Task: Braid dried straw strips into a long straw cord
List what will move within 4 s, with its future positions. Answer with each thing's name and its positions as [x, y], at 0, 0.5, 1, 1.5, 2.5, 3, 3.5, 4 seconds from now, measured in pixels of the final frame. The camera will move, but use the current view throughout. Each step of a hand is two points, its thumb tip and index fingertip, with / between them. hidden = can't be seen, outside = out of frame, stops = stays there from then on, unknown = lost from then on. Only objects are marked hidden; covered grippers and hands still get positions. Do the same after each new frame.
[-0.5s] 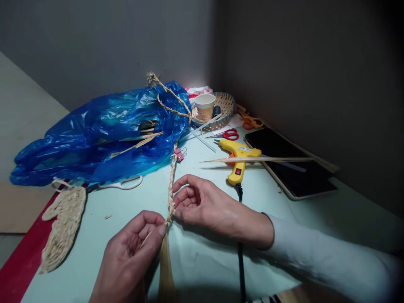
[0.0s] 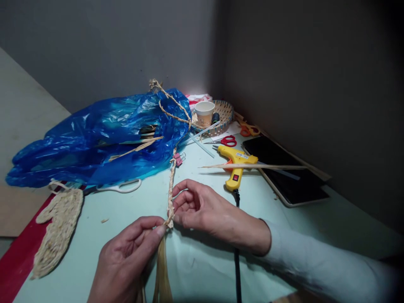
braided straw cord: [172, 181] [172, 182] [171, 179] [167, 174] [171, 168] [171, 162] hidden hidden
left hand: [169, 225]/[161, 226] [169, 226]/[167, 235] [166, 225]/[165, 229] [124, 147]/[126, 153] [176, 159]/[179, 161] [176, 150]/[177, 151] unknown
right hand: [176, 227]/[173, 198] [178, 229]/[175, 200] [160, 239]/[175, 204] [164, 236]/[174, 200] [180, 156]/[180, 160] [174, 155]/[180, 156] [177, 155]/[180, 157] [180, 156]/[182, 157]

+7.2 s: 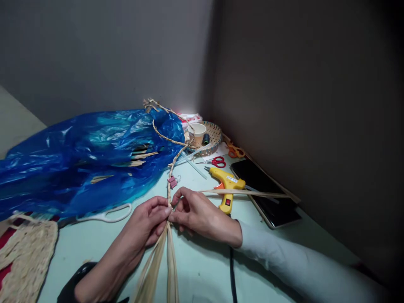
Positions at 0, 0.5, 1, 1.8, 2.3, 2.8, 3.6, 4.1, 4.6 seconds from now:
left hand: [177, 207]/[170, 208] [179, 211]/[172, 204] [179, 213]/[172, 206] [176, 219]/[170, 203] [176, 218]/[169, 201] [180, 216]/[172, 205] [173, 212]/[170, 212] [175, 211]/[172, 212] [176, 212]/[172, 217]
right hand: [169, 217]/[172, 210] [173, 215]/[175, 207] [174, 211]/[177, 203] [178, 218]/[175, 208] [179, 215]/[175, 207] [176, 217]/[176, 209] [180, 216]/[175, 209] [179, 216]/[175, 213] [176, 216]/[181, 230]

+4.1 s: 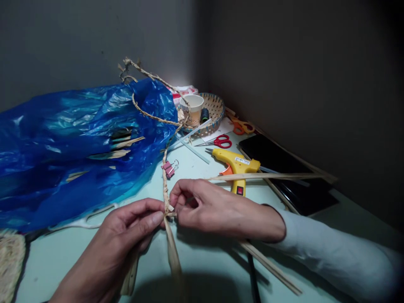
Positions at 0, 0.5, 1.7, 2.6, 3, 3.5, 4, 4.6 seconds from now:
braided straw cord: [165, 185] [163, 185] [162, 186] [155, 187] [158, 189] [158, 187] [154, 192] [161, 189]
left hand: [170, 211]/[168, 211] [171, 213]/[167, 218] [172, 216]/[169, 223] [164, 220]/[162, 215] [166, 221]/[159, 209] [155, 253]/[170, 243] unknown
right hand: [177, 217]/[171, 212] [172, 218]/[180, 237] [176, 218]/[185, 228] [144, 246]/[155, 238] [153, 226]/[167, 239] [159, 224]/[160, 239] [145, 234]/[154, 232] [167, 230]/[166, 239]

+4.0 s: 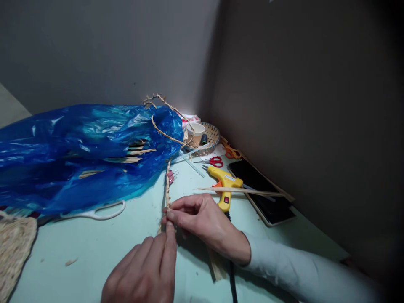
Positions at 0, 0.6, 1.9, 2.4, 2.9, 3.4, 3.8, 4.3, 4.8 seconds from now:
right hand: [161, 213]/[162, 220] [171, 219]/[168, 229] [169, 223]/[174, 214] [172, 219]/[178, 227] [171, 219]/[176, 221] [171, 226]/[175, 223] [176, 229]/[175, 231] [177, 255]/[177, 256] [173, 220]/[177, 221]

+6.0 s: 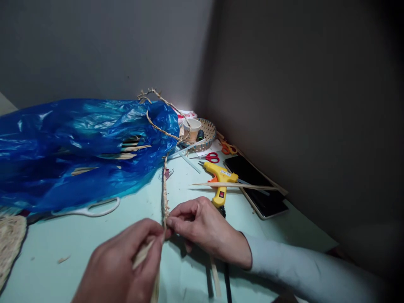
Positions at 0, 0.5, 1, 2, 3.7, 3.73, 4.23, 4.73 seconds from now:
left hand: [164, 233]/[163, 246] [160, 236]/[162, 248] [172, 219]/[170, 233] [171, 221]/[170, 229] [163, 241]/[165, 257] [163, 234]/[164, 245] [173, 227]/[172, 237] [173, 226]/[172, 241]
right hand: [169, 222]/[167, 237] [162, 226]/[162, 238] [167, 229]/[165, 244] [166, 223]/[170, 218] [158, 232]/[167, 232] [158, 232]/[166, 231] [172, 231]/[171, 241] [169, 282]/[167, 274]

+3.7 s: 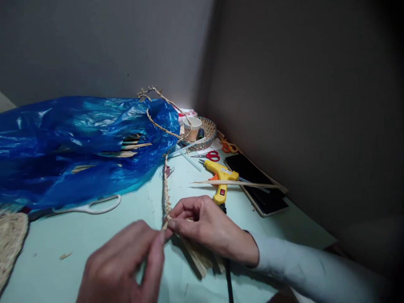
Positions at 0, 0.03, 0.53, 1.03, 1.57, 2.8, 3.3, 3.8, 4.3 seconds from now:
left hand: [165, 237]/[167, 253] [164, 231]/[166, 242] [175, 224]/[173, 234] [175, 222]/[173, 237] [177, 225]/[175, 222] [164, 268]/[180, 258] [177, 223]/[174, 220] [174, 224]/[168, 244] [174, 226]/[163, 245]
right hand: [160, 229]/[168, 228] [160, 228]/[168, 228] [174, 228]/[173, 237] [171, 277]/[169, 269] [163, 230]/[167, 223] [165, 232]/[162, 240] [161, 237]/[160, 237] [175, 237]/[170, 236] [178, 230]/[182, 237]

